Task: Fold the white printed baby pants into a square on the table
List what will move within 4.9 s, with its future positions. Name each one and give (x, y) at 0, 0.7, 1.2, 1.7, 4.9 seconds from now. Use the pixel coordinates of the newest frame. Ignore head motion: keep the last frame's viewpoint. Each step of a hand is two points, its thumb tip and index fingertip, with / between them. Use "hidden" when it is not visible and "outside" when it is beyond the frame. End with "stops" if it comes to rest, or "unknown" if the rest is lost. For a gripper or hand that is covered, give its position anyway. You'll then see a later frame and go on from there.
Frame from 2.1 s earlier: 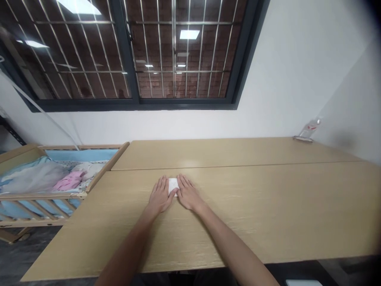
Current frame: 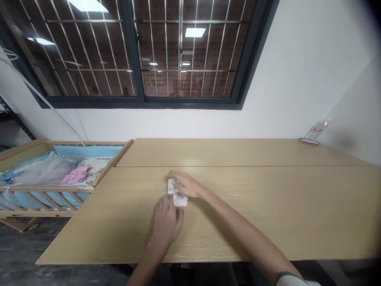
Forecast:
white printed baby pants: (177, 194) (176, 192) (176, 192) (177, 193) (181, 216)
left hand: (179, 206)/(173, 196) (185, 216)/(180, 202) (186, 216)/(180, 201) (169, 193)/(162, 196) (142, 181)/(141, 185)
right hand: (173, 183)/(168, 174) (173, 198)/(165, 191) (173, 186)/(169, 178) (181, 177)/(181, 178) (198, 180)/(196, 175)

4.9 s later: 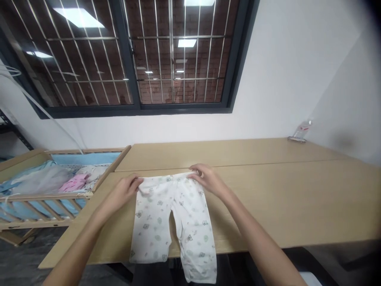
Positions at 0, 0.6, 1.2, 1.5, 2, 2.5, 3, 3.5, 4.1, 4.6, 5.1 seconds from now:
white printed baby pants: (174, 208) (177, 202) (177, 198) (176, 198) (175, 198) (172, 197) (160, 206) (157, 208) (154, 201) stops
left hand: (139, 181)/(138, 185) (162, 176)/(159, 174) (162, 169)/(159, 167) (196, 205)/(191, 209) (218, 235)/(213, 234) (201, 216)/(198, 233) (159, 233)/(158, 255) (142, 246)/(141, 259) (162, 263)/(161, 247) (162, 263)/(165, 240) (161, 263)/(165, 241)
right hand: (190, 177)/(188, 173) (190, 172)/(188, 173) (189, 167)/(188, 168) (189, 165)/(190, 169) (188, 167)/(189, 170) (181, 162)/(182, 161) (161, 165)/(163, 162) (157, 169)/(158, 168) (139, 246)/(125, 231) (153, 206)/(148, 195) (160, 179)/(156, 173)

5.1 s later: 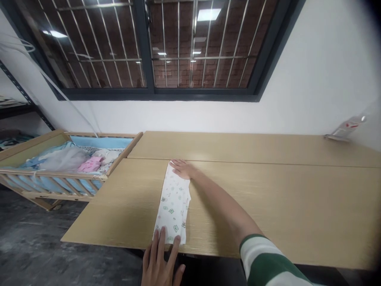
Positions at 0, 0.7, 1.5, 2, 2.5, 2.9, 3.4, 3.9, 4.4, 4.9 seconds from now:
white printed baby pants: (174, 202) (177, 202) (191, 204) (187, 191) (186, 192) (185, 191) (185, 191) (185, 191) (185, 190) (186, 182)
left hand: (173, 256)/(178, 236) (161, 249)/(167, 237) (170, 211)/(175, 208) (177, 168)/(178, 171) (193, 220)/(187, 203) (194, 223)/(188, 211) (191, 223)/(189, 205) (182, 218)/(184, 204) (169, 206)/(175, 206) (173, 176)/(174, 177)
right hand: (172, 170)/(169, 163) (185, 251)/(177, 230) (199, 210)/(194, 208) (192, 172)/(190, 170) (184, 181)/(181, 171) (172, 210)/(164, 199) (180, 184)/(174, 173) (186, 190)/(183, 178) (195, 206)/(190, 200) (194, 175)/(192, 179)

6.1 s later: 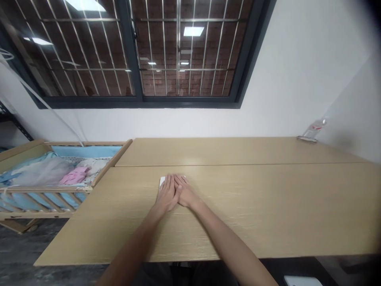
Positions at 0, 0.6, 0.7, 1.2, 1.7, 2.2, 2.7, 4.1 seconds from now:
white printed baby pants: (171, 184) (171, 184) (171, 184) (174, 183) (176, 192) (177, 194) (177, 188) (176, 193)
left hand: (180, 187)/(173, 175) (170, 184)/(160, 173) (169, 183)/(164, 173) (166, 188)/(170, 180) (168, 193)/(164, 187) (173, 198)/(166, 196) (187, 215)/(181, 202) (168, 195)/(162, 197)
right hand: (172, 191)/(170, 177) (176, 186)/(178, 174) (176, 187)/(177, 175) (184, 188)/(177, 177) (178, 177)/(182, 169) (175, 179)/(174, 173) (169, 211)/(159, 202) unknown

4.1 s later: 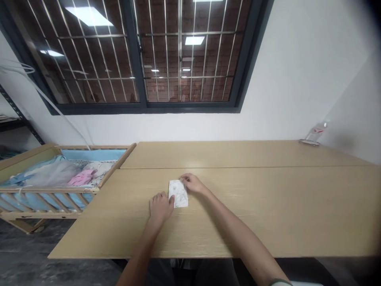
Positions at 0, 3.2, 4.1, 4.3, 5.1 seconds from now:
white printed baby pants: (178, 194) (160, 234) (185, 218) (184, 218) (181, 201)
left hand: (171, 195)/(165, 198) (114, 207)/(111, 196) (171, 197)/(170, 189) (173, 201)/(168, 189) (178, 180)/(174, 172)

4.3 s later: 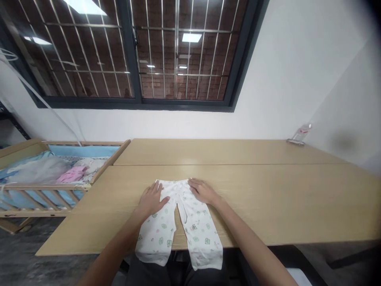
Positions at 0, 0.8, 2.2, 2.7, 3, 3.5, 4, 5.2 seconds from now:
white printed baby pants: (178, 211) (175, 196) (158, 199) (154, 201) (153, 202) (154, 195) (154, 195) (156, 200)
left hand: (168, 196)/(162, 184) (173, 176)/(168, 168) (157, 224)/(155, 240) (134, 233)/(133, 243) (139, 231)/(135, 233) (157, 253)/(154, 238) (161, 253)/(160, 233) (144, 248)/(148, 237)
right hand: (192, 188)/(187, 182) (190, 168)/(186, 165) (168, 160)/(170, 156) (161, 165)/(160, 163) (156, 161)/(155, 162) (138, 241)/(125, 227) (154, 193)/(149, 184) (163, 253)/(156, 237)

